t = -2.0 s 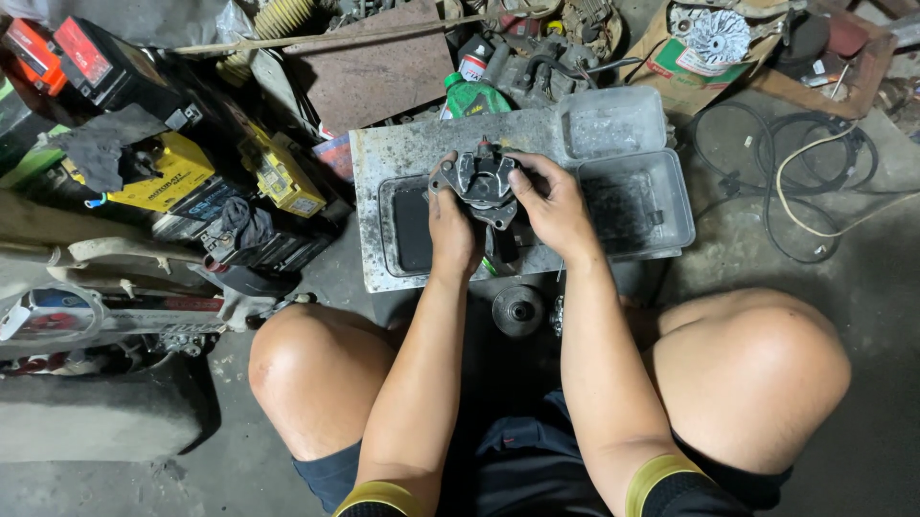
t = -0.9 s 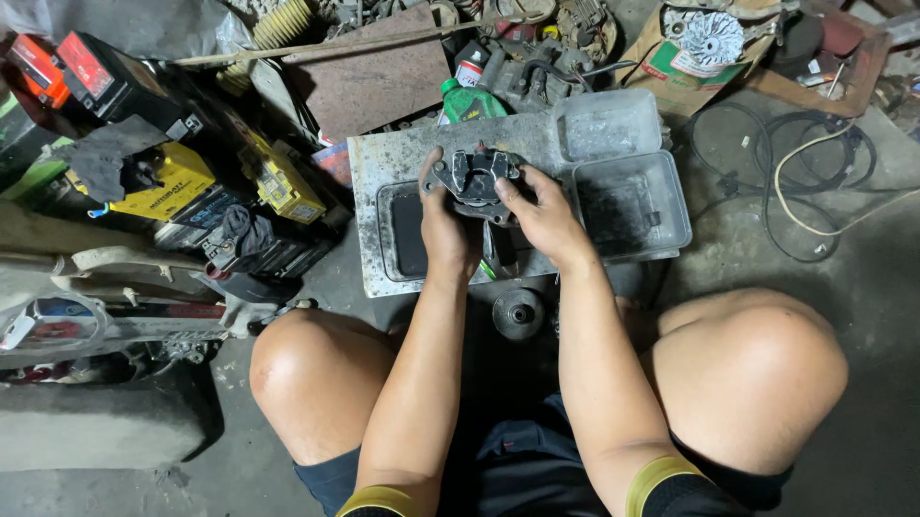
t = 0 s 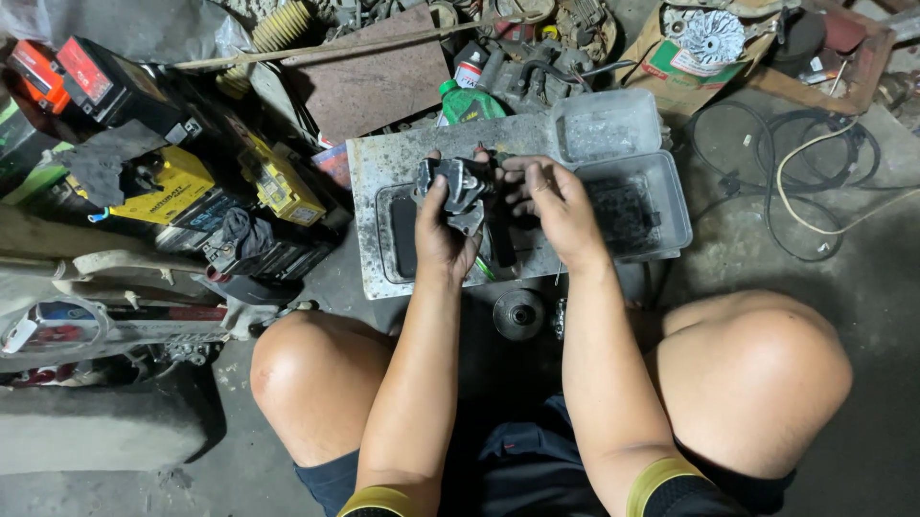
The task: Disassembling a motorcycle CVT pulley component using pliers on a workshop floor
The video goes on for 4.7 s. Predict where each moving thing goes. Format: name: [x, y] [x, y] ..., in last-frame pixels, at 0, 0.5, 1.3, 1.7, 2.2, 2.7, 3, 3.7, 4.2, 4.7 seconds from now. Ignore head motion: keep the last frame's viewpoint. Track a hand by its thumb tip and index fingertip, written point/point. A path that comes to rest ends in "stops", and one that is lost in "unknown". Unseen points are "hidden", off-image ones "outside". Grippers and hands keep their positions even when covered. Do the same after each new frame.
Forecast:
dark clutch shoe assembly: [457, 188] [455, 191] [493, 186] [505, 189] [591, 129] [600, 135] [597, 134] [606, 131] stops
round metal CVT pulley: [517, 313] [517, 313] [517, 313] [517, 313] [517, 313] [517, 313] [517, 313] [517, 313] [517, 313] [529, 333]
left hand: [441, 168]/[446, 159] [432, 180]/[442, 152] [460, 169]/[462, 153] [461, 170]/[482, 149] [496, 171]/[515, 159] [499, 170]/[516, 164] [492, 173]/[510, 169] [508, 175]/[514, 173] [550, 289]/[527, 304] [529, 326]/[518, 330]
right hand: [530, 165]/[509, 165] [532, 165]/[515, 162] [478, 228]/[508, 153] [494, 228]/[517, 166] [600, 171]/[604, 100] [624, 167]/[610, 112] [623, 168]/[610, 113] [547, 187]/[551, 177] [526, 294]/[530, 292] [526, 296]/[530, 290]

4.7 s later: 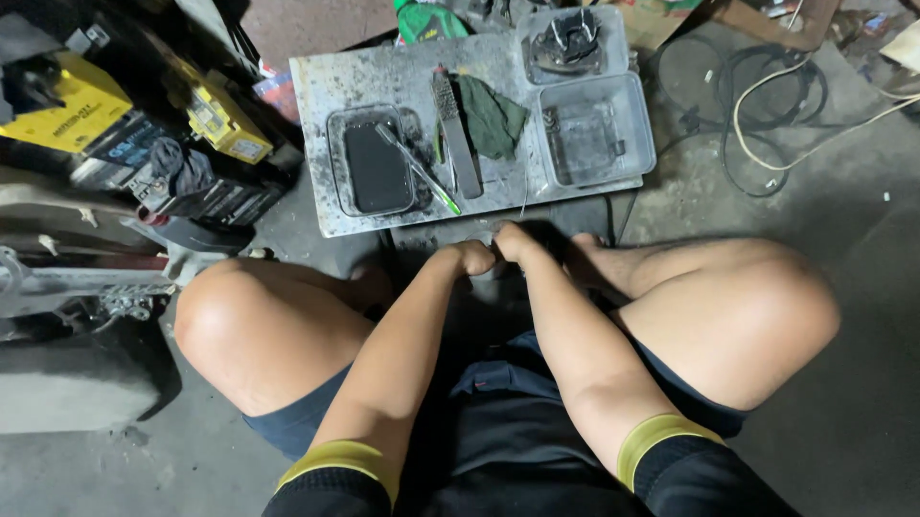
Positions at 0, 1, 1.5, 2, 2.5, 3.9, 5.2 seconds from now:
round metal CVT pulley: [492, 273] [484, 258] [472, 254] [469, 250] [486, 268] [439, 112] [436, 101]
left hand: [489, 263]/[479, 269] [482, 237]/[481, 249] [452, 235]/[449, 255] [444, 228]/[442, 248] [477, 236]/[475, 253] [421, 83]/[421, 89] [434, 98]/[422, 66]
right hand: [490, 237]/[494, 231] [494, 239]/[498, 232] [483, 251]/[486, 247] [496, 237]/[490, 238] [516, 270]/[521, 270] [436, 166]/[446, 13] [427, 162]/[426, 32]

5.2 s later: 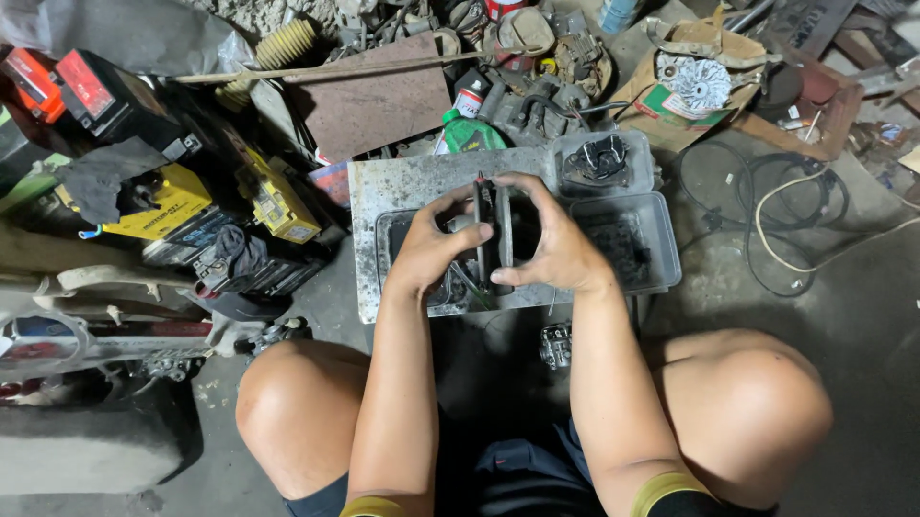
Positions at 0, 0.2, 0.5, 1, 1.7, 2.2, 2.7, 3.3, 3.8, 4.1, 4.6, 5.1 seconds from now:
round metal CVT pulley: [493, 234] [494, 238] [497, 238] [497, 242] [500, 238] [511, 218] [504, 187] [466, 205] [501, 238] stops
metal collar sleeve: hidden hidden hidden hidden hidden [487, 210] [494, 165] [486, 186] [533, 238] stops
left hand: [491, 232]/[476, 196] [492, 239]/[473, 196] [499, 282]/[478, 187] [495, 273]/[480, 193] [506, 273]/[483, 188] [476, 256]/[453, 169] [521, 252]/[485, 198] [441, 219]/[446, 190] [498, 256]/[480, 193] [497, 252]/[487, 197] [494, 255]/[479, 198] [494, 246]/[488, 202]
right hand: [487, 290]/[491, 185] [488, 294]/[497, 188] [498, 304]/[502, 187] [498, 314]/[494, 189] [494, 296]/[502, 190] [519, 248]/[537, 161] [535, 210]/[560, 175] [543, 223]/[533, 158] [505, 305]/[509, 191] [503, 309]/[505, 194] [499, 293]/[505, 193] [505, 304]/[508, 197]

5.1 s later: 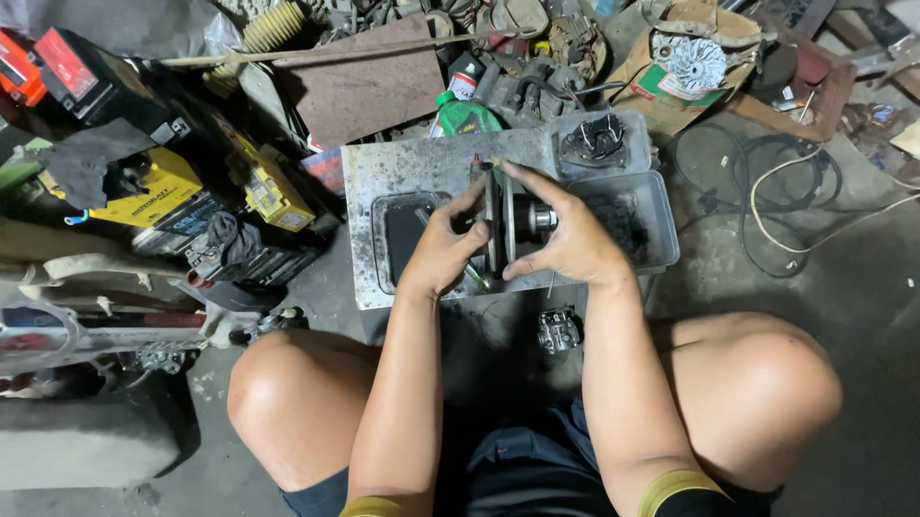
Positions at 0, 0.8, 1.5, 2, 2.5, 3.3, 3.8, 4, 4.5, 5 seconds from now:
round metal CVT pulley: [499, 220] [503, 218] [507, 216] [500, 220] [497, 216] [496, 212] [461, 218] [454, 227] [445, 211] [416, 199]
metal collar sleeve: [526, 218] [530, 217] [539, 215] [526, 219] [528, 215] [528, 211] [466, 218] [454, 228] [447, 203] [419, 188]
left hand: [492, 224]/[486, 181] [495, 225]/[482, 177] [505, 230]/[483, 172] [495, 217]/[481, 179] [494, 223]/[475, 165] [490, 210]/[478, 168] [399, 191]/[450, 182] [393, 187]/[447, 176] [388, 191]/[436, 178] [361, 201]/[386, 183]
right hand: [504, 284]/[506, 174] [502, 281]/[506, 166] [505, 278]/[510, 169] [496, 281]/[501, 166] [498, 276]/[503, 165] [496, 260]/[507, 156] [538, 183]/[540, 134] [566, 166]/[549, 141] [545, 176]/[541, 154] [494, 216]/[497, 205]

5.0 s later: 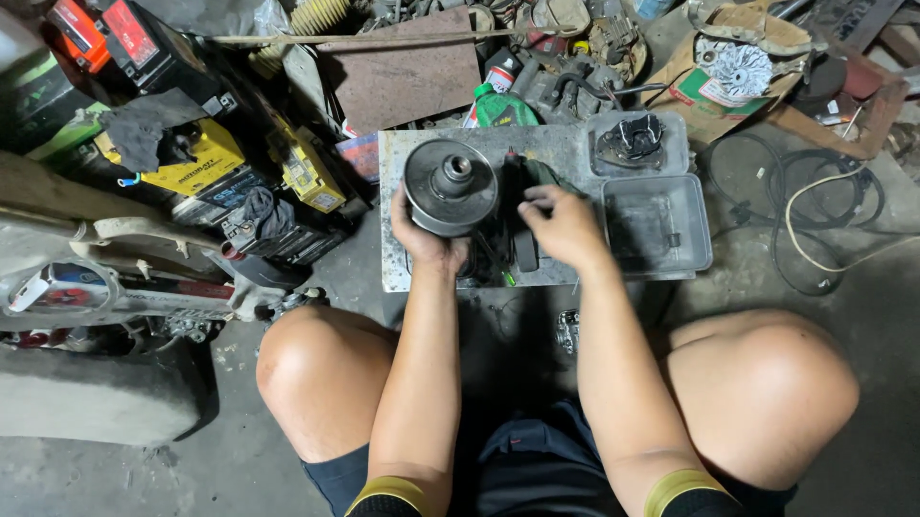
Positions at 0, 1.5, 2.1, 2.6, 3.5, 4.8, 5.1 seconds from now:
round metal CVT pulley: [450, 187] [477, 211] [458, 198] [448, 205] [444, 200] [436, 207] [436, 209]
metal collar sleeve: [454, 175] hidden hidden hidden hidden [461, 199] [456, 204]
left hand: [396, 184]/[422, 169] [490, 238]/[465, 157] [476, 215]/[424, 145] [454, 204]/[401, 160] [455, 202]/[397, 148] [409, 182]/[429, 186] [409, 183]/[427, 190]
right hand: [524, 210]/[528, 199] [467, 221]/[468, 201] [469, 214]/[466, 201] [455, 199]/[468, 199] [445, 201]/[455, 192] [446, 216]/[458, 179] [453, 232]/[448, 186]

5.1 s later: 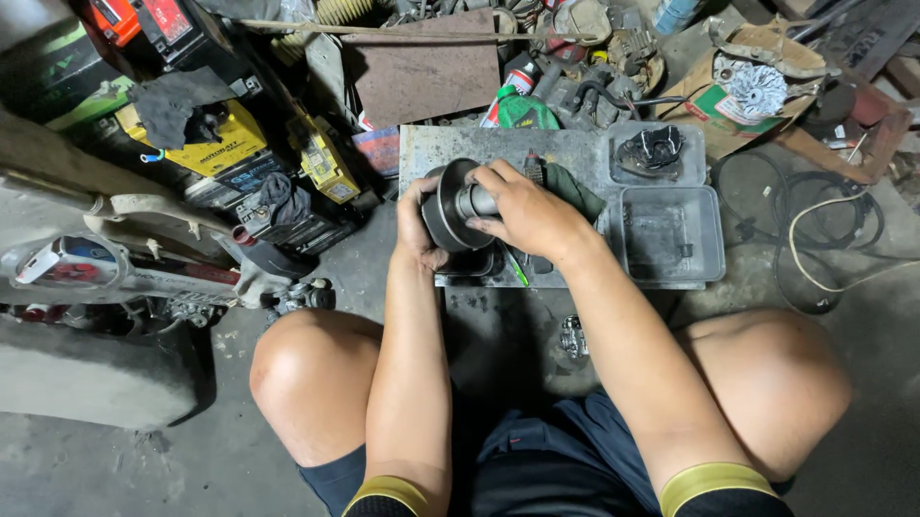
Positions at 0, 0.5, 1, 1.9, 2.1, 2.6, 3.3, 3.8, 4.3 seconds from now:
round metal CVT pulley: [459, 205] [454, 197] [434, 191] [429, 187] [431, 186] [456, 186] [504, 219] [530, 221] [528, 212]
metal collar sleeve: [480, 201] [525, 153] [512, 181] hidden hidden hidden hidden hidden hidden
left hand: [433, 178]/[449, 185] [408, 185]/[447, 171] [405, 189]/[445, 176] [390, 187]/[437, 170] [392, 184]/[441, 168] [405, 177]/[459, 160] [449, 184]/[492, 172] [477, 195]/[514, 186] [476, 192]/[513, 182]
right hand: [475, 228]/[474, 182] [496, 185]/[503, 120] [515, 158]/[512, 155] [472, 223]/[472, 225] [485, 210]/[483, 219] [534, 198]/[526, 175] [571, 187]/[563, 179] [595, 204]/[600, 190] [567, 221]/[566, 211]

